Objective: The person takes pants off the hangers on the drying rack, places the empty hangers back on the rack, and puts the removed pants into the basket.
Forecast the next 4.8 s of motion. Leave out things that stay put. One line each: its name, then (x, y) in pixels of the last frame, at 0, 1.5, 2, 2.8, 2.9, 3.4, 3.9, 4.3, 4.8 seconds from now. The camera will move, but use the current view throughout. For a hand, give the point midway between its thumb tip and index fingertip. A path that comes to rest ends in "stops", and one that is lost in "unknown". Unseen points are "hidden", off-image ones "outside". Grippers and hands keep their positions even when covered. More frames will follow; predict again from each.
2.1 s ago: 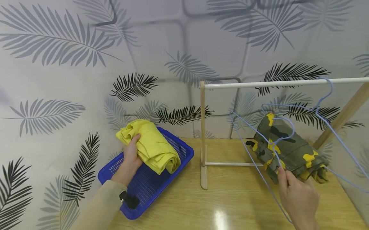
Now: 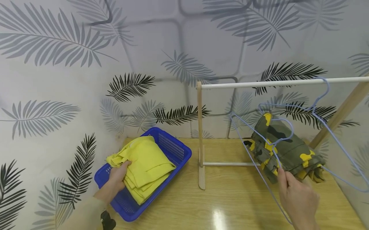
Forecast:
left hand: (134, 159) (140, 170) (136, 166) (143, 153) (149, 151) (164, 154) (166, 158) (167, 160) (167, 163)

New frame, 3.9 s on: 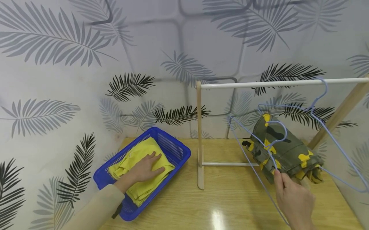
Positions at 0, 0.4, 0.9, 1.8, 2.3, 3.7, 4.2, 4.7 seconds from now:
left hand: (165, 157) (166, 160) (166, 163) (166, 165) (163, 155) (163, 156) (162, 157) (163, 148)

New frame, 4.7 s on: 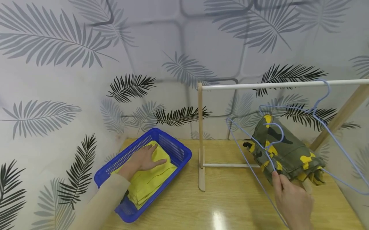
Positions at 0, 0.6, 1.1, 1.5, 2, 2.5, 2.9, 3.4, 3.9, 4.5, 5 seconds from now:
light blue wire hanger: (266, 149) (266, 150) (265, 150) (265, 150) (264, 150) (263, 149) (261, 149) (259, 144) (257, 136) (255, 123) (249, 113)
left hand: (164, 149) (173, 148) (186, 143) (194, 140) (200, 136) (201, 132) stops
right hand: (272, 178) (272, 179) (271, 179) (272, 179) (271, 178) (270, 178) (269, 178) (267, 176) (267, 169) (267, 156) (263, 144)

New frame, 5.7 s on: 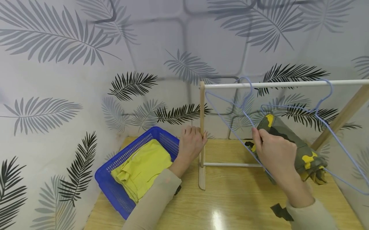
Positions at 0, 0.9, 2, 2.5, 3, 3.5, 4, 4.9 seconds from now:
green and yellow camouflage pants: (294, 144) (294, 144) (294, 144) (294, 144) (294, 144) (283, 149) (285, 151) (284, 151)
right hand: (255, 137) (248, 138) (279, 133) (303, 129) (320, 128) (321, 131) (322, 133) (324, 135)

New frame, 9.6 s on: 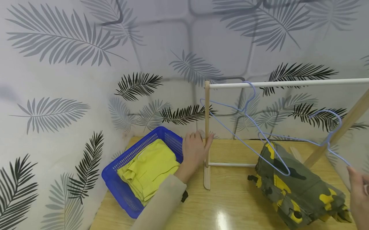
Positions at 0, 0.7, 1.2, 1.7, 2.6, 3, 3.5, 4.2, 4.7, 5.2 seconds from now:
light blue wire hanger: hidden hidden (325, 147) (317, 147) (317, 147) (316, 147) (315, 147) (303, 147) (300, 150) (302, 151)
green and yellow camouflage pants: hidden hidden (291, 182) (287, 182) (282, 180) (277, 180) (275, 179) (271, 179) (269, 179) (266, 179)
left hand: (206, 137) (223, 157) (237, 167) (245, 171) (254, 167) stops

